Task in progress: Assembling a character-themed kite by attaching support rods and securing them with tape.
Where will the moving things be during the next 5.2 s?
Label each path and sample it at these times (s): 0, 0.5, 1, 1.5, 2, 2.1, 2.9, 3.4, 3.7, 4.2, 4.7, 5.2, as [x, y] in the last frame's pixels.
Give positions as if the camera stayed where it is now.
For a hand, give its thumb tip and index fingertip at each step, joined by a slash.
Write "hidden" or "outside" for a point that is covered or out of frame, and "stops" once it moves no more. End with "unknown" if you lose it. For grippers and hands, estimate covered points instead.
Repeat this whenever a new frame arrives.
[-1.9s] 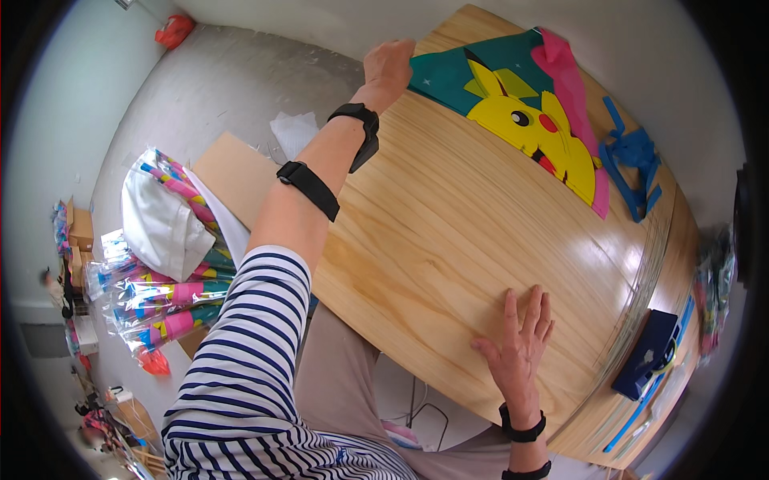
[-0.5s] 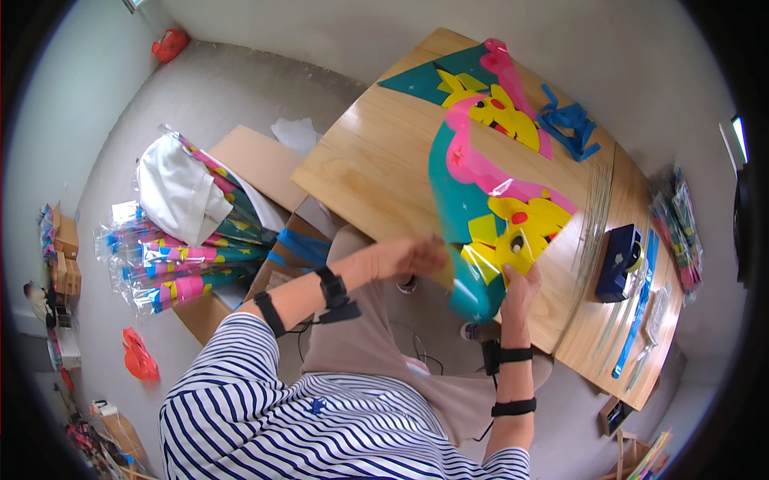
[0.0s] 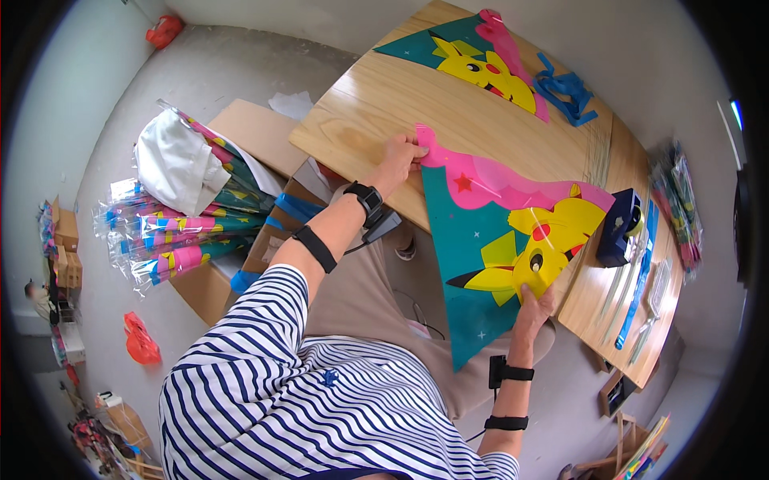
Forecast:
Pikachu kite sail: [511, 238] [479, 207] [502, 190] [490, 201] [483, 197] [482, 195] [484, 181] [498, 162] [497, 168] [488, 209] [473, 222] [475, 224]
left hand: [430, 148]/[426, 142] [509, 162]/[503, 143] [432, 76]/[427, 66] [389, 40]/[383, 37] [411, 28]/[403, 20] [421, 47]/[416, 29] [425, 100]/[422, 79] [478, 49]/[488, 32] [465, 217]/[480, 183] [430, 254]/[453, 220] [436, 261]/[455, 228] [435, 267]/[455, 236]
right hand: [526, 287]/[539, 270] [530, 195]/[552, 186] [596, 269]/[598, 266] [585, 344]/[587, 341] [569, 338]/[568, 337] [562, 340]/[566, 340] [492, 276]/[518, 250] [462, 277]/[493, 251] [464, 273]/[495, 252] [481, 264]/[506, 245] [478, 237]/[495, 215] [484, 215]/[506, 195]

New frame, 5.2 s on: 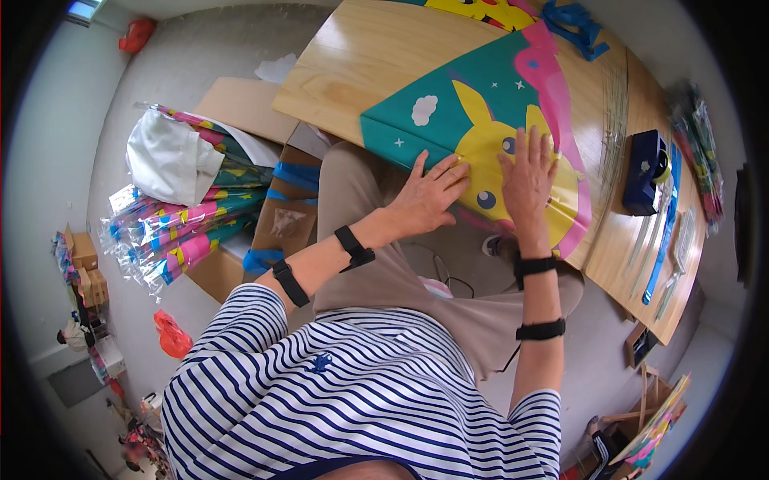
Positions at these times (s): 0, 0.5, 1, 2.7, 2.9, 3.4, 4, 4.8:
left hand: [448, 219]/[467, 183] [442, 206]/[457, 170] [446, 197]/[448, 157] [428, 191]/[440, 159] [429, 187]/[443, 156] [448, 197]/[464, 166] [447, 205]/[470, 176] [406, 174]/[416, 141]
right hand: [496, 157]/[518, 133] [451, 194]/[480, 158] [454, 199]/[479, 160] [504, 229]/[544, 212] [543, 236]/[577, 233] [460, 201]/[492, 175] [536, 236]/[565, 228] [463, 207]/[491, 180]

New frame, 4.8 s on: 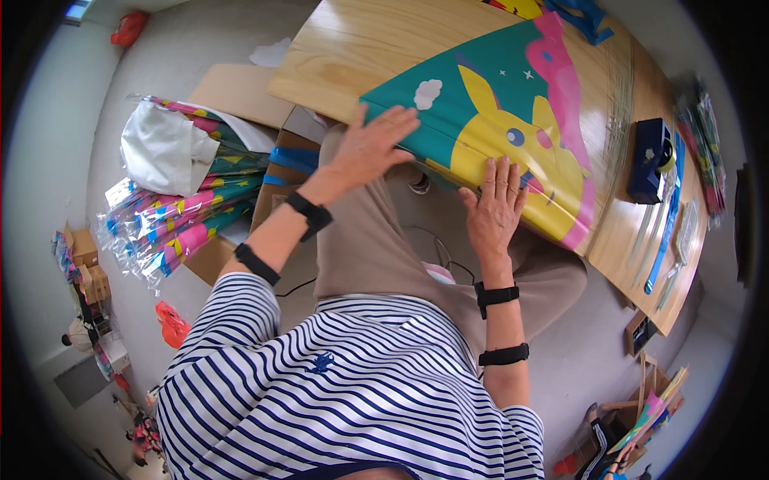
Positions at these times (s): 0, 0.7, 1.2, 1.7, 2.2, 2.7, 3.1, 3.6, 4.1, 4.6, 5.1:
thin kite rod: hidden hidden [657, 202] [653, 202] [663, 214] [489, 141] [470, 147] [469, 149] [475, 153] stops
left hand: [406, 156]/[416, 122] [407, 157]/[413, 120] [408, 153]/[408, 119] [408, 155]/[412, 127] [427, 156]/[433, 132] [420, 108]/[423, 94] [459, 147]/[464, 141] [465, 147]/[464, 144] [459, 142]/[459, 140] stops
right hand: [465, 190]/[494, 162] [485, 196]/[527, 178] [631, 233]/[638, 238] [636, 241]/[632, 237] [650, 257]/[647, 254] [554, 207]/[556, 207] [545, 199]/[546, 198] [550, 200]/[551, 196] [566, 213]/[568, 210] [562, 205]/[564, 205] [563, 205]/[567, 203]

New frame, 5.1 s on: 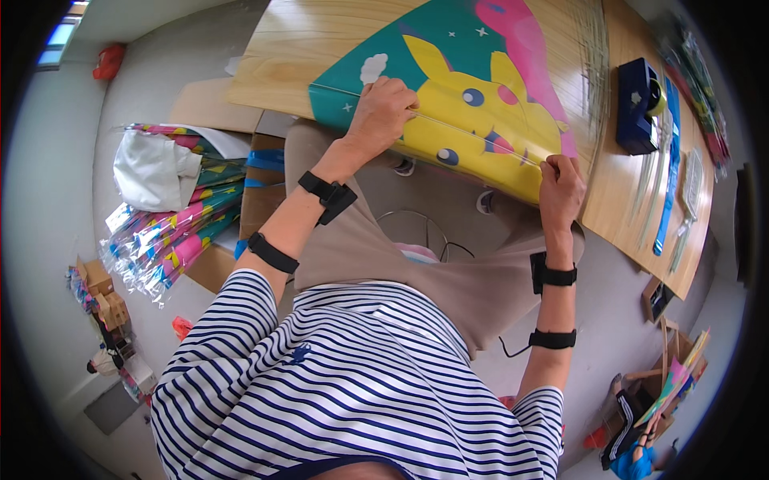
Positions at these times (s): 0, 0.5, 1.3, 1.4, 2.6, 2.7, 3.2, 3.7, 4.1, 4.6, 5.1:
thin kite rod: hidden hidden hidden hidden hidden hidden hidden [646, 145] [647, 152] [647, 179] [581, 125]
left hand: [411, 112]/[412, 109] [414, 112]/[416, 112] [414, 112]/[415, 111] [412, 111]/[415, 113] [413, 112]/[416, 113] [413, 113]/[417, 113] [408, 112]/[413, 109] [412, 125]/[418, 121] [456, 132]/[459, 127] [564, 134]/[568, 131] [575, 99]/[580, 104]
right hand: [545, 164]/[549, 162] [455, 181]/[486, 143] [453, 184]/[486, 143] [454, 184]/[486, 143] [457, 185]/[485, 142] [457, 185]/[487, 143] [557, 149]/[578, 139] [629, 188]/[631, 191] [635, 189]/[633, 195] [612, 249]/[612, 255] [556, 267]/[560, 277]

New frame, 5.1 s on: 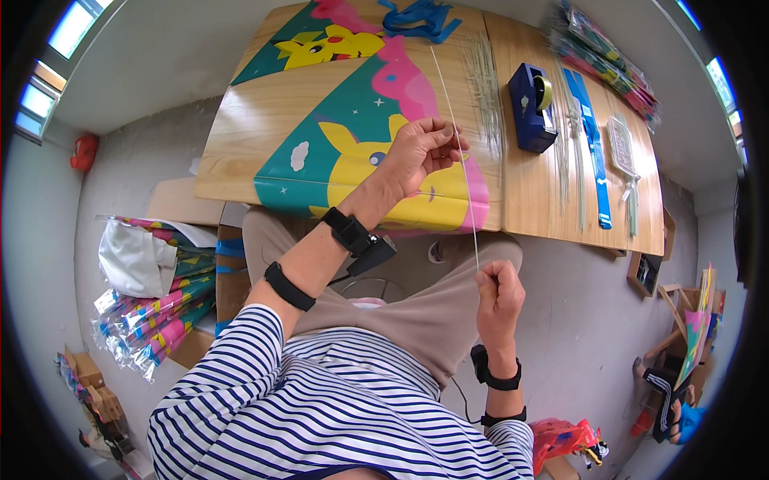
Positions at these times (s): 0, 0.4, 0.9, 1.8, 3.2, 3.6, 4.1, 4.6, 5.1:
thin kite rod: [459, 146] [434, 149] [389, 168] [534, 242] [497, 141] [506, 148] [513, 150] hidden hidden
long strip of clear tape: hidden hidden [548, 131] [542, 258] [525, 249] [522, 248] [530, 248] [530, 253] [517, 228]
left hand: [449, 128]/[455, 131] [434, 142]/[433, 145] [387, 156]/[386, 164] [533, 223]/[535, 223] [499, 115]/[501, 117] [502, 118]/[502, 118] [539, 136]/[537, 140] [540, 149]/[538, 151] [490, 103]/[490, 100]
right hand: [484, 274]/[489, 280] [474, 246]/[477, 246] [549, 121]/[550, 125] [538, 367]/[535, 370] [523, 366]/[523, 365] [523, 365]/[525, 365] [520, 362]/[521, 362] [514, 362]/[516, 360] [527, 343]/[532, 340]

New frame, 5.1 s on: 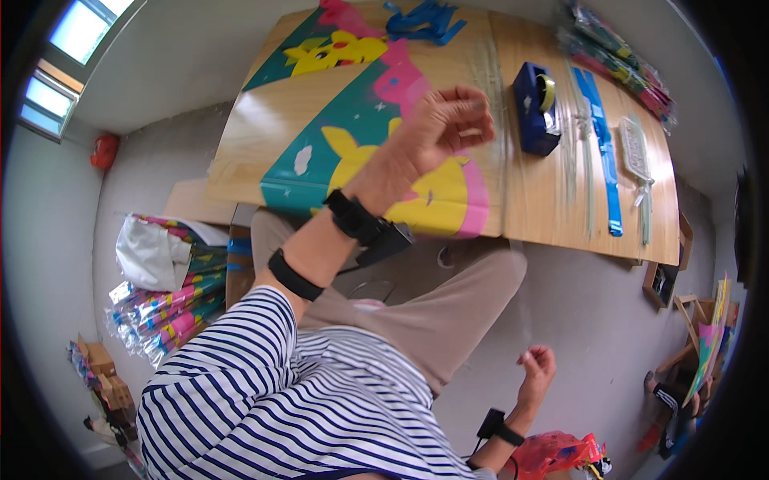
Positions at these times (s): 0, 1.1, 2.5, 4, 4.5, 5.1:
long strip of clear tape: [513, 234] [363, 162] [345, 191] [339, 186] [353, 179] [358, 179]
left hand: [476, 104]/[478, 101] [223, 161]/[224, 155] [237, 182]/[234, 176] [235, 174]/[233, 171] [257, 163]/[255, 160] [263, 164]/[261, 163]
right hand: [527, 354]/[532, 351] [545, 187]/[543, 181] [476, 189]/[476, 186] [468, 185]/[470, 186] [487, 181]/[487, 179] [492, 181]/[491, 177]

